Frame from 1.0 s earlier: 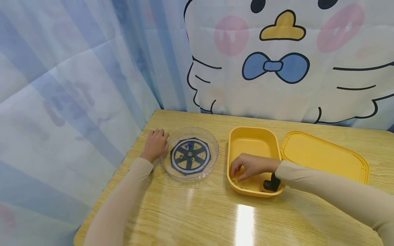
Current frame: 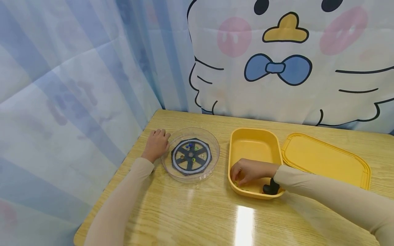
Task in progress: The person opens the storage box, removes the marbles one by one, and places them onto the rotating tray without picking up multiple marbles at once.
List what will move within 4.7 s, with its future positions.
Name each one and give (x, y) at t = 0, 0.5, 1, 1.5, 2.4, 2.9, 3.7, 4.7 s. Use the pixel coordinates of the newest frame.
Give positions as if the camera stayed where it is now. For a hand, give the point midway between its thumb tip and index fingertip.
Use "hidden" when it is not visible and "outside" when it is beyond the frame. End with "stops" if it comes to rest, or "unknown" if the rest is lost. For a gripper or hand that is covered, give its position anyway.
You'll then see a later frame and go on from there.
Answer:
yellow glass marble: (237, 182) (237, 183) (238, 182) (239, 172) (224, 149) (211, 138) (200, 138) (198, 146)
right hand: (236, 185) (237, 185) (237, 183) (238, 173) (224, 150) (211, 140) (201, 138) (200, 144)

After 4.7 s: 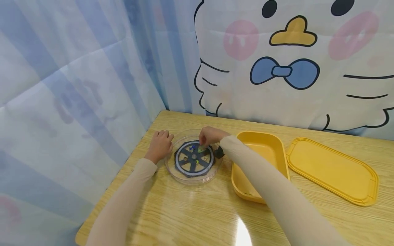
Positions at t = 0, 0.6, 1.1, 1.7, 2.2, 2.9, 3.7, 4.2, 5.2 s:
clear glass marble: (246, 193) (246, 193) (246, 193) (246, 193) (246, 193) (246, 193) (243, 188) (244, 188) (240, 180)
right hand: (204, 146) (204, 146) (204, 142) (218, 154) (244, 178) (247, 191) (245, 187) (247, 191) (239, 181)

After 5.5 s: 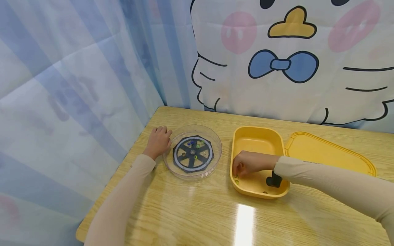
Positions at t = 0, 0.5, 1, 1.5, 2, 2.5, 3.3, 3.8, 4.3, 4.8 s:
clear glass marble: (238, 175) (238, 175) (239, 177) (240, 168) (228, 151) (206, 142) (191, 150) (188, 152) stops
right hand: (237, 176) (238, 176) (238, 177) (238, 168) (227, 153) (207, 143) (191, 150) (189, 152) (190, 153) (197, 147)

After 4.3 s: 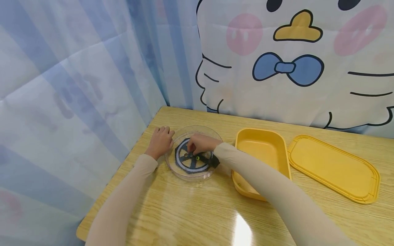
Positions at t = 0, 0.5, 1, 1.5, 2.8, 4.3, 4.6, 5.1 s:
green glass marble: (240, 185) (240, 185) (240, 185) (240, 185) (242, 183) (214, 141) (201, 145) (194, 148)
right hand: (192, 154) (200, 148) (227, 163) (242, 179) (242, 185) (214, 142) (202, 145) (195, 148)

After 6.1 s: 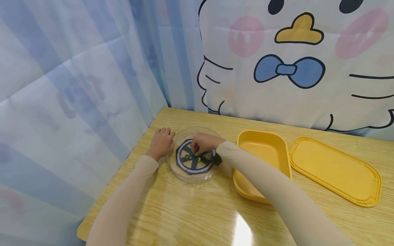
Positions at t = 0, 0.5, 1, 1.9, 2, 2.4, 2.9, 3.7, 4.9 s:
dark glass marble: (268, 197) (268, 197) (268, 197) (266, 195) (266, 195) (266, 194) (262, 194) (262, 183) (212, 135)
right hand: (197, 154) (208, 153) (259, 183) (263, 197) (263, 197) (264, 196) (264, 199) (260, 185) (213, 136)

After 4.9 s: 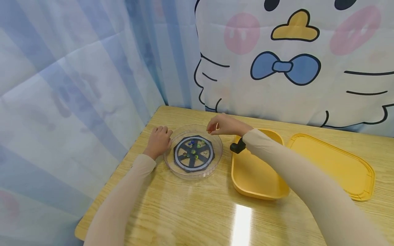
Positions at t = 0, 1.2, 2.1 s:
dark glass marble: (209, 133) (198, 140) (199, 141)
right hand: (210, 134) (197, 139) (198, 139)

